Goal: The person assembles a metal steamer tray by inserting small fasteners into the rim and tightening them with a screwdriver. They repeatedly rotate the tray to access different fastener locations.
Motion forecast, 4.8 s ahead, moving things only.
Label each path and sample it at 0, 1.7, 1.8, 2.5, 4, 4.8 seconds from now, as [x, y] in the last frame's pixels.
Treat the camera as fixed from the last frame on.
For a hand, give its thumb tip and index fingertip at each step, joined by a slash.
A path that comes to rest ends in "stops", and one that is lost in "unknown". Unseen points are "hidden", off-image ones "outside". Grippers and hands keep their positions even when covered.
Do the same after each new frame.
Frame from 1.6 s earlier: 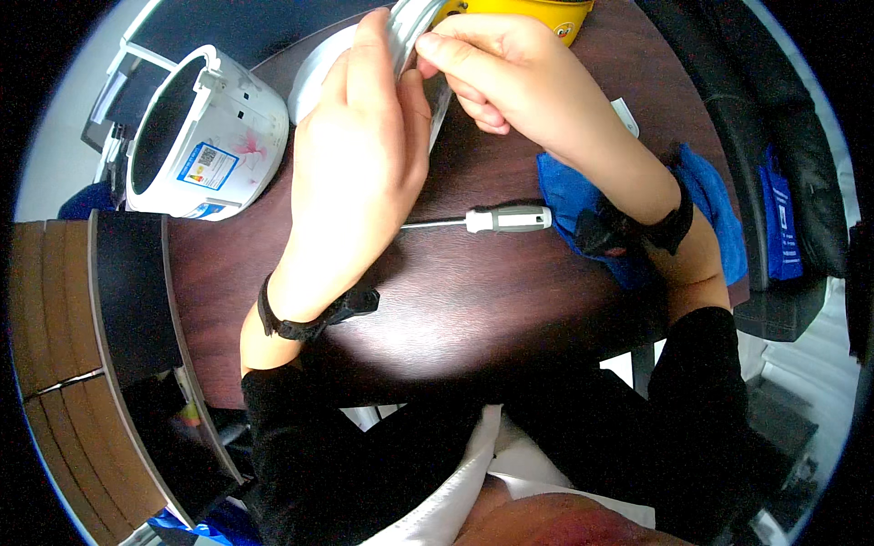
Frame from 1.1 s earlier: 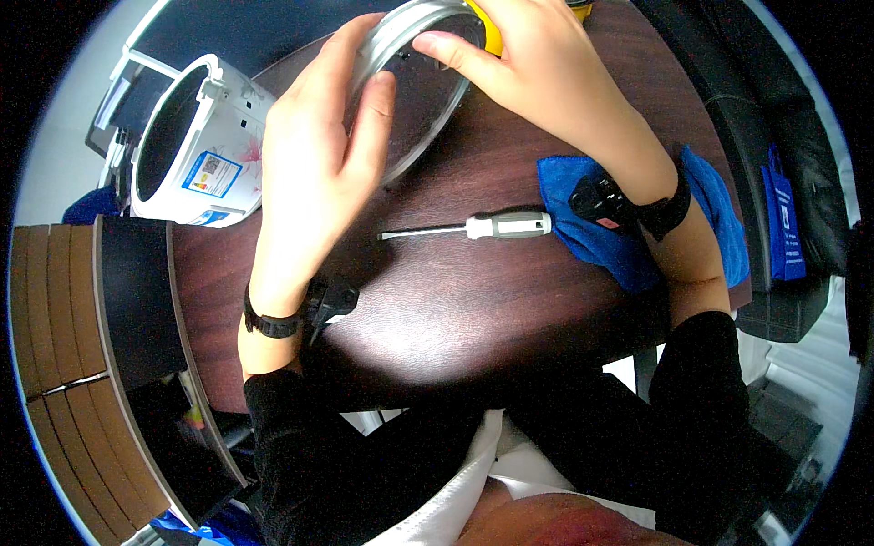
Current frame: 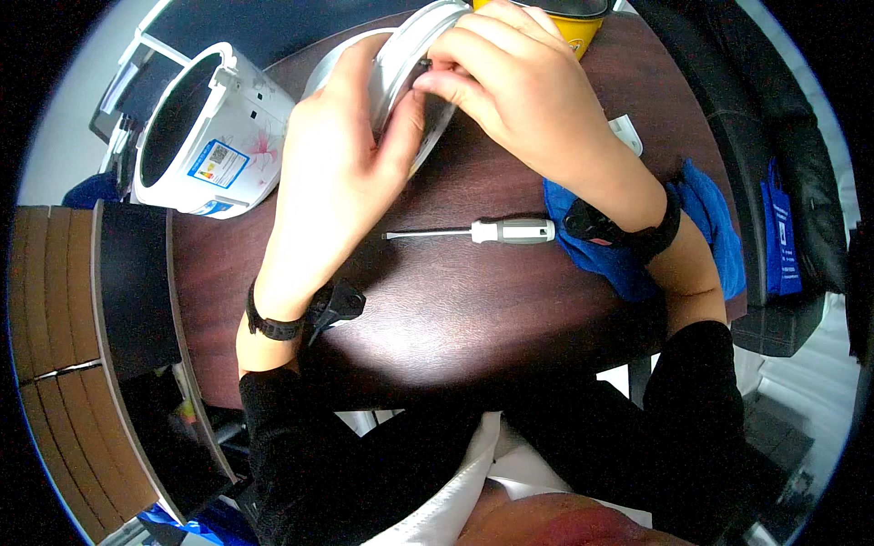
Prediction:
round metal steamer tray with white rim: [414, 79] [382, 74] [384, 69] [332, 111] [325, 137] [301, 132]
screwdriver with grey and white handle: [477, 232] [477, 232] [477, 232] [477, 232] [456, 115] [464, 126]
left hand: [417, 95]/[396, 42] [313, 59]/[299, 29] [308, 57]/[297, 30] [222, 94]/[243, 83] [303, 113]/[278, 80] [308, 141]/[274, 100]
right hand: [430, 80]/[438, 52] outside outside [467, 71]/[506, 84] [531, 154]/[521, 105] [539, 166]/[520, 112]

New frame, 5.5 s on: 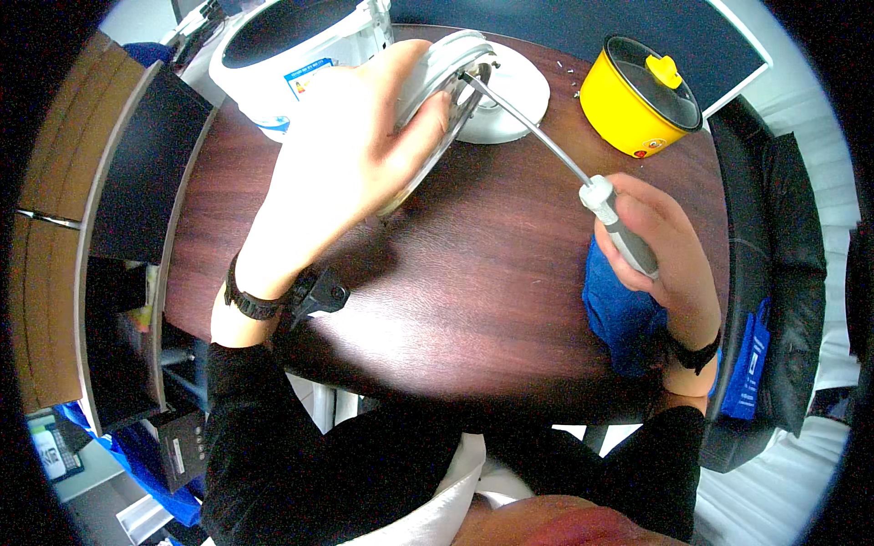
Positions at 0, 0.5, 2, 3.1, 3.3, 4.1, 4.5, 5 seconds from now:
round metal steamer tray with white rim: [437, 116] [441, 117] [445, 123] [449, 113] [449, 106] [439, 120] [432, 139] [433, 145]
screwdriver with grey and white handle: [579, 175] [557, 192] [591, 166] [593, 167] [587, 164] [584, 155] [600, 162] [599, 162]
right hand: [618, 197]/[593, 205] [598, 215]/[596, 192] [620, 218]/[624, 187] [614, 213]/[624, 184] [625, 200]/[604, 199] [604, 205]/[625, 170] [620, 211]/[642, 177] [616, 207]/[637, 172]

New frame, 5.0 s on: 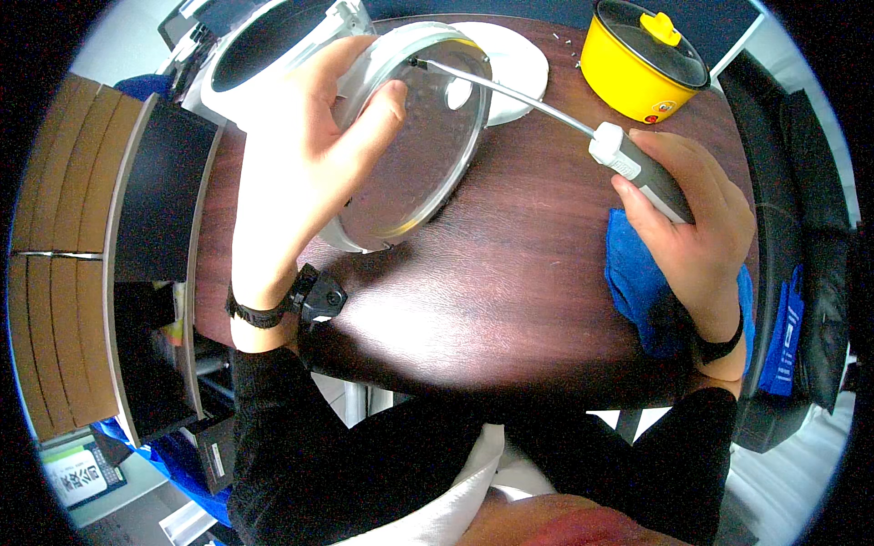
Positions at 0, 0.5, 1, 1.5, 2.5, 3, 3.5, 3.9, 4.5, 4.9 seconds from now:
screwdriver with grey and white handle: [582, 128] [584, 127] [609, 146] [582, 142] [589, 144] [599, 146] [596, 154] [578, 148] [587, 154] [574, 167]
left hand: [404, 88]/[381, 52] [404, 85]/[388, 45] [417, 105]/[397, 49] [409, 99]/[390, 52] [412, 98]/[390, 48] [426, 96]/[411, 53] [429, 105]/[406, 49] [420, 103]/[392, 48] [427, 111]/[403, 51] [418, 117]/[401, 57]
right hand: [619, 177]/[635, 135] [622, 177]/[636, 139] [653, 199]/[665, 155] [620, 194]/[623, 164] [630, 186]/[632, 170] [633, 195]/[653, 161] [625, 204]/[642, 167] [615, 191]/[600, 178] [608, 191]/[623, 174] [607, 174]/[598, 210]

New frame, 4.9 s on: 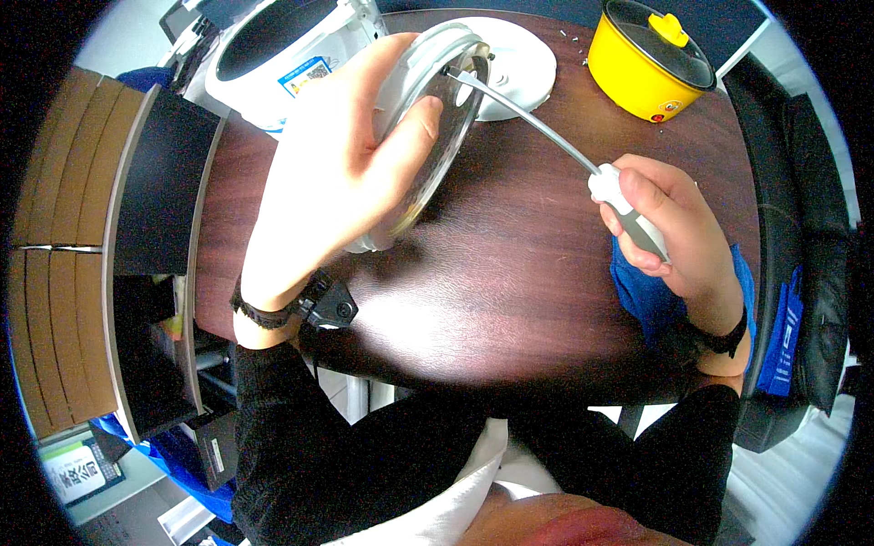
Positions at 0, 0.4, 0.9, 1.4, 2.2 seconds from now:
round metal steamer tray with white rim: [426, 134] [425, 133] [424, 133] [433, 138] [441, 146]
screwdriver with grey and white handle: [583, 161] [585, 152] [594, 139] [599, 150] [602, 155]
right hand: [616, 169]/[606, 204] [609, 197]/[626, 167] [619, 185]/[644, 155] [628, 197]/[651, 168] [635, 204]/[656, 171]

